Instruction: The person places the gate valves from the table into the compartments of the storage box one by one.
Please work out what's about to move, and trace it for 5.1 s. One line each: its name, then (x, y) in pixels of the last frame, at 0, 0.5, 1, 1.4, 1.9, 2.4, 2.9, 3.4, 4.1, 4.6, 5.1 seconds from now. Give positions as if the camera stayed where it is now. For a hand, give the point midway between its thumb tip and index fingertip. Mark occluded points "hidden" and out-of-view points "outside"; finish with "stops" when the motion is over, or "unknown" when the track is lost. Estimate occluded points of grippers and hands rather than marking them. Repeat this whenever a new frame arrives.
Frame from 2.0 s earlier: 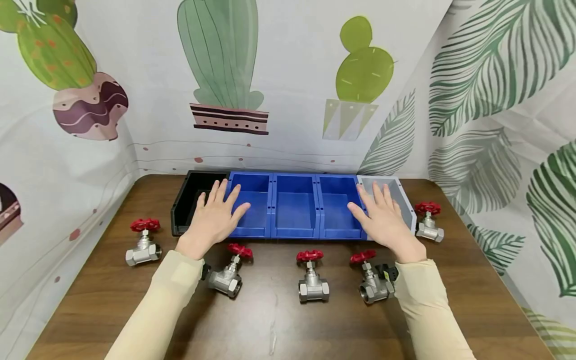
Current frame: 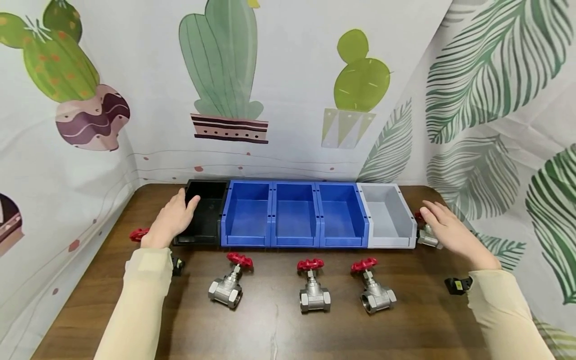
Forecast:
steel gate valve with red handwheel: (427, 232) (427, 232) (427, 232) (432, 231) (434, 233) (433, 231) (441, 220) (432, 205) (399, 200) (386, 203) (382, 209)
right hand: (427, 206) (438, 214) (435, 217) (430, 223) (427, 225) (422, 233) (431, 225) (419, 212) (390, 210) (378, 211) (375, 216)

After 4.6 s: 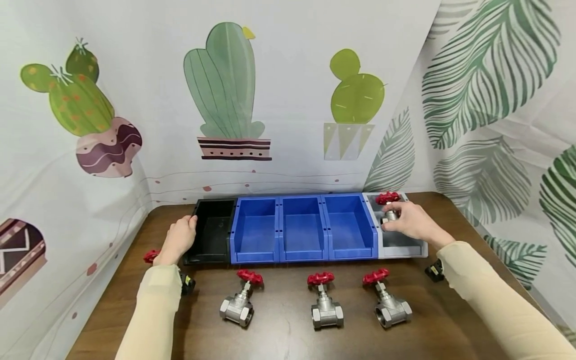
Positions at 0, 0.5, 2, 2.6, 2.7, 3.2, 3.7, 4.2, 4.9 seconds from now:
right hand: (386, 220) (383, 225) (384, 221) (390, 215) (390, 218) (395, 232) (390, 263) (387, 280) (383, 290)

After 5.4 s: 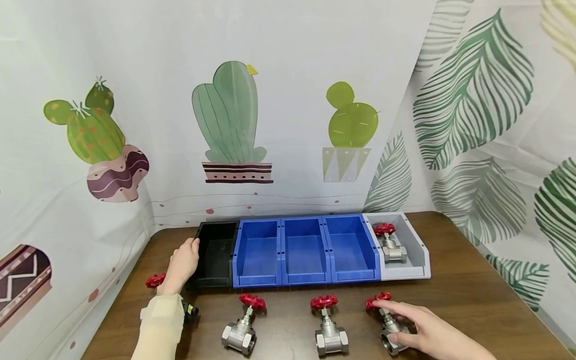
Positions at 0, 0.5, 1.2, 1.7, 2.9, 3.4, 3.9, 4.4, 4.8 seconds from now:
steel gate valve with red handwheel: (390, 324) (389, 324) (387, 323) (387, 306) (352, 248) (345, 241) (341, 246) stops
right hand: (385, 324) (388, 343) (387, 341) (385, 324) (349, 261) (340, 253) stops

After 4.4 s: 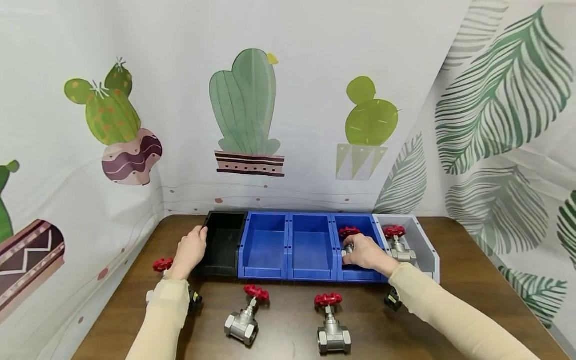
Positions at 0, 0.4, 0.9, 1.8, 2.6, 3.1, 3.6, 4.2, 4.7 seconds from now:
steel gate valve with red handwheel: (331, 324) (331, 324) (331, 324) (331, 324) (331, 324) (331, 324) (330, 324) (331, 323) (334, 301)
right hand: (346, 255) (346, 253) (348, 249) (358, 264) (347, 308) (339, 323) (329, 340) (331, 340) (334, 315)

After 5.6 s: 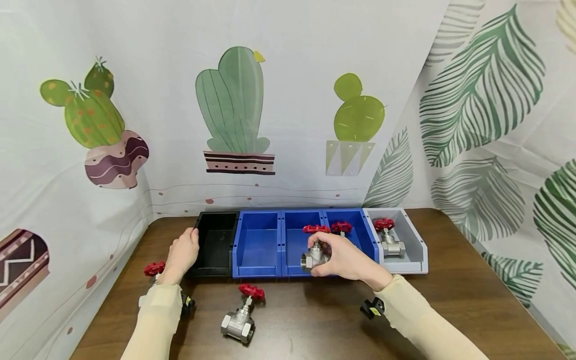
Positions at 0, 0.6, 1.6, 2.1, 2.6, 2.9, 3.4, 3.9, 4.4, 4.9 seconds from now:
steel gate valve with red handwheel: (316, 250) (305, 234) (297, 237) (296, 240) (297, 242) (297, 242) stops
right hand: (312, 263) (300, 246) (295, 247) (296, 249) (297, 250) (297, 247) (296, 246) (305, 241) (333, 234) (378, 220)

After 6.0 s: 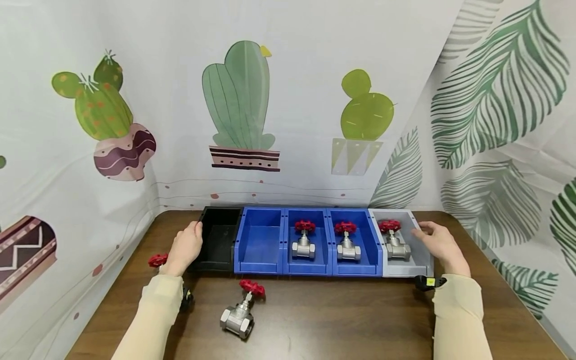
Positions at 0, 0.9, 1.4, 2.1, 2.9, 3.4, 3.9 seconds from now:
steel gate valve with red handwheel: (243, 309) (243, 309) (243, 309) (243, 309) (246, 310) (246, 308) (246, 291)
left hand: (201, 224) (210, 222) (245, 280) (255, 319) (250, 328) (247, 329) (249, 309)

